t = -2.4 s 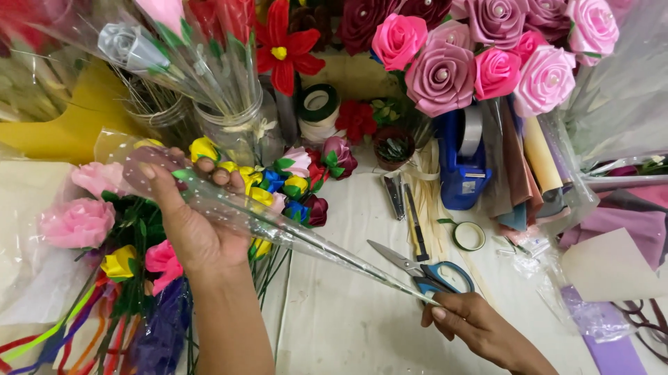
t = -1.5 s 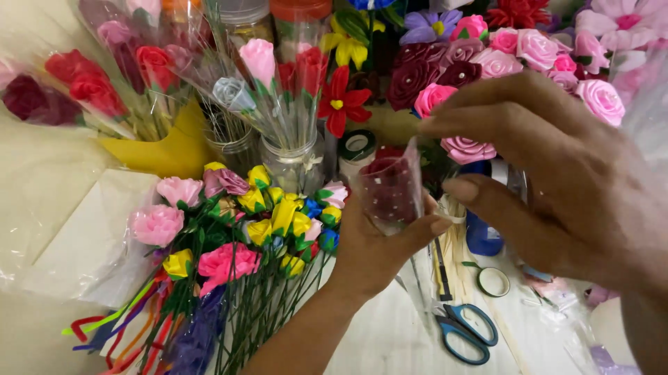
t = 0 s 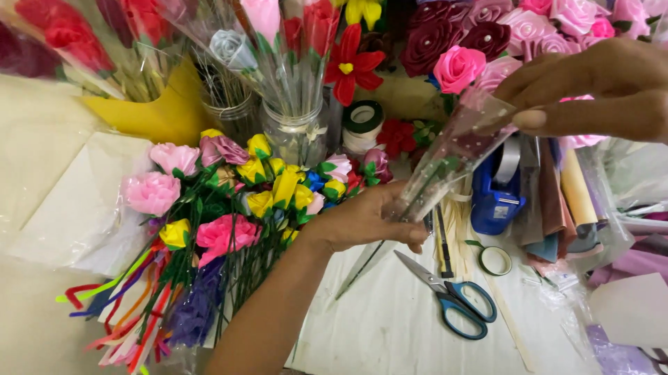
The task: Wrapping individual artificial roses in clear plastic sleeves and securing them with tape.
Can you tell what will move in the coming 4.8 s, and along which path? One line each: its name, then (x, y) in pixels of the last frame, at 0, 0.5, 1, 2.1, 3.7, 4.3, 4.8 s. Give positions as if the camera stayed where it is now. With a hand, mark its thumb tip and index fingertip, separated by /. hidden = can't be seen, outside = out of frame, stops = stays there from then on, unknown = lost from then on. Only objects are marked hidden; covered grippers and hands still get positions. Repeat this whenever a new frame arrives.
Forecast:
maroon rose in clear dotted sleeve: (433, 179) (443, 173) (452, 174) (440, 183) (437, 179) (434, 181) (428, 191)
left hand: (423, 236)/(435, 204) (435, 219)/(435, 204) (436, 221)/(440, 204) (439, 234)/(432, 221) (438, 204)/(435, 211) (437, 202)/(430, 211) (439, 224)/(456, 208)

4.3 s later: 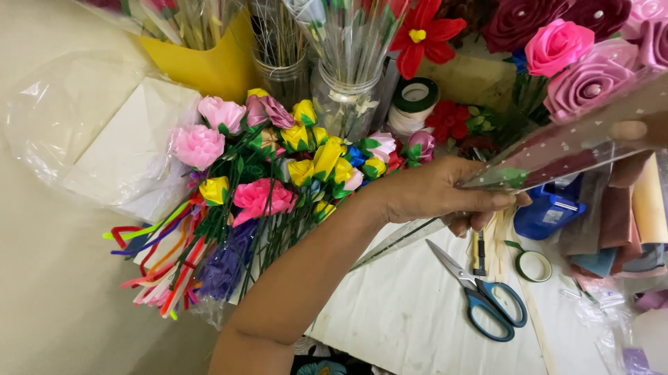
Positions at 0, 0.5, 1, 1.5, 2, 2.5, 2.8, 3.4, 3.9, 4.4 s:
maroon rose in clear dotted sleeve: (511, 175) (494, 185) (485, 161) (413, 130) (386, 163) (399, 166) (353, 173) (323, 178) (322, 171) (333, 192)
left hand: (512, 199)/(497, 207) (503, 222)/(521, 208) (490, 231)/(493, 212) (460, 182)/(465, 131) (399, 122)/(404, 105) (431, 196)/(439, 158) (394, 188)/(403, 168) (354, 176)/(358, 155) (415, 230)/(402, 197) (389, 212)/(382, 190)

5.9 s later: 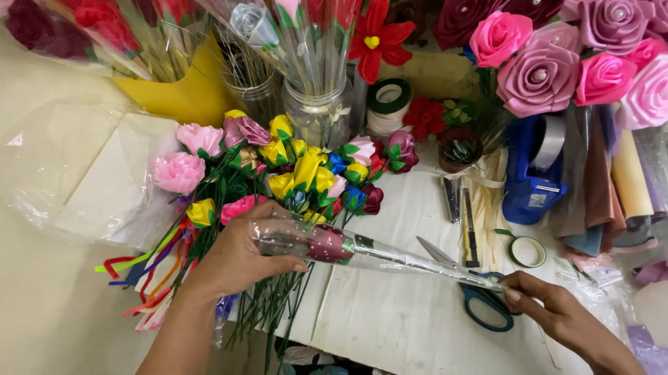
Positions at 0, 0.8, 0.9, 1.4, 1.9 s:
maroon rose in clear dotted sleeve: (365, 250) (375, 267) (375, 266) (352, 237) (339, 221)
left hand: (305, 267)/(307, 236) (306, 260)/(324, 247) (301, 260)/(322, 249) (239, 216)/(242, 180) (415, 256)/(413, 215)
right hand: (509, 292)/(501, 302) (514, 292)/(491, 306) (514, 287)/(488, 306) (494, 288)/(486, 297) (437, 310)/(422, 285)

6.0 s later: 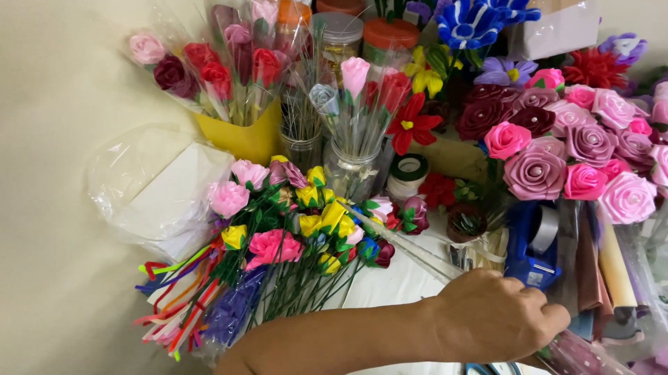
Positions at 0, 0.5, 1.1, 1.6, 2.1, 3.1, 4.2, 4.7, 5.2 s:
maroon rose in clear dotted sleeve: (501, 307) (498, 309) (540, 319) (535, 320) (519, 295) (423, 220) (362, 177) (392, 182) (430, 247)
blue-handled scissors: (485, 369) (485, 369) (485, 369) (485, 369) (485, 369) (485, 369) (485, 369) (485, 369) (473, 346)
left hand: (533, 312)/(530, 319) (539, 310)/(529, 316) (498, 320)/(503, 293) (501, 332)/(487, 311) (476, 307)/(473, 299) (460, 221)/(459, 209) (414, 212)/(421, 189) (456, 262)/(472, 251) (437, 300)/(443, 294)

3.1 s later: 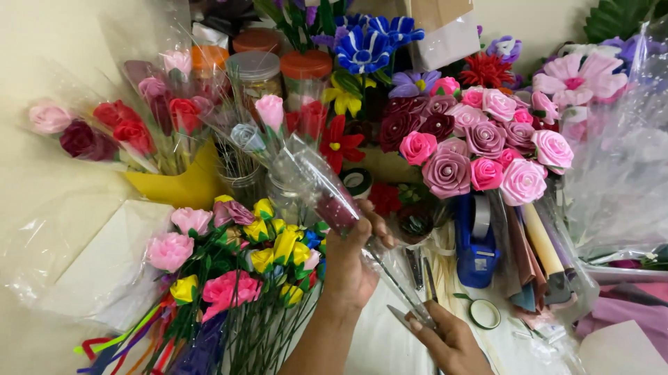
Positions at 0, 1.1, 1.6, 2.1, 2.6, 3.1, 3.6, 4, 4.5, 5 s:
maroon rose in clear dotted sleeve: (350, 227) (285, 198) (317, 197) (371, 250) (374, 258) (377, 266) (380, 265) (379, 266) (378, 260) (380, 265)
blue-handled scissors: (409, 325) (409, 325) (409, 325) (427, 334) (439, 349) (470, 351) (526, 334) (522, 335) (514, 337) (506, 326)
cream ribbon strip: (493, 353) (493, 353) (493, 353) (493, 353) (493, 353) (493, 353) (493, 353) (493, 353) (506, 341) (486, 322)
left hand: (369, 223)/(372, 212) (328, 223)/(335, 200) (376, 261)/(389, 248) (384, 299)/(391, 291) (390, 280)/(380, 280) (393, 284)/(375, 268) stops
right hand: (409, 319)/(415, 329) (399, 294)/(387, 310) (398, 340)/(396, 353) (437, 372)/(433, 337) outside/(446, 350) outside/(477, 357) (516, 345)/(528, 338) (510, 341)/(521, 332) (503, 334)/(504, 345) (503, 325)/(495, 332)

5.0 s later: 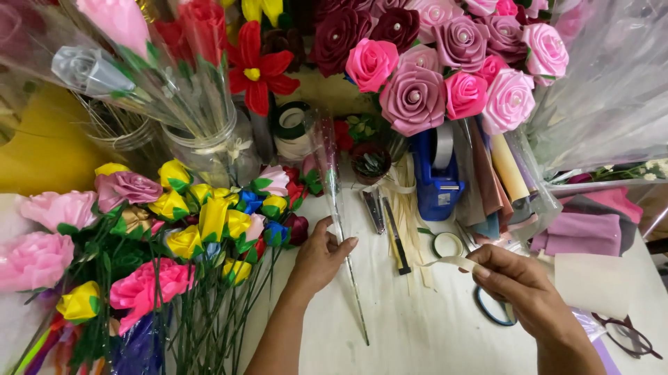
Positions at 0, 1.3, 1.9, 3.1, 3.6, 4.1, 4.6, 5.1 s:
cream ribbon strip: (457, 262) (396, 259) (416, 277) (401, 256) (349, 271) (341, 274) (345, 287) (352, 284)
left hand: (354, 239)/(334, 220) (355, 254)/(366, 250) (355, 291)/(362, 283) (348, 252)/(356, 239) (332, 273)/(335, 257) (299, 269)/(300, 275) (301, 292)/(286, 311) (296, 294)/(289, 308)
right hand: (478, 268)/(470, 276) (449, 269)/(443, 274) (484, 270)/(480, 278) (408, 265)/(406, 282) (369, 272)/(365, 273) (385, 273)/(387, 277) (390, 276)/(389, 272) (408, 273)/(408, 271)

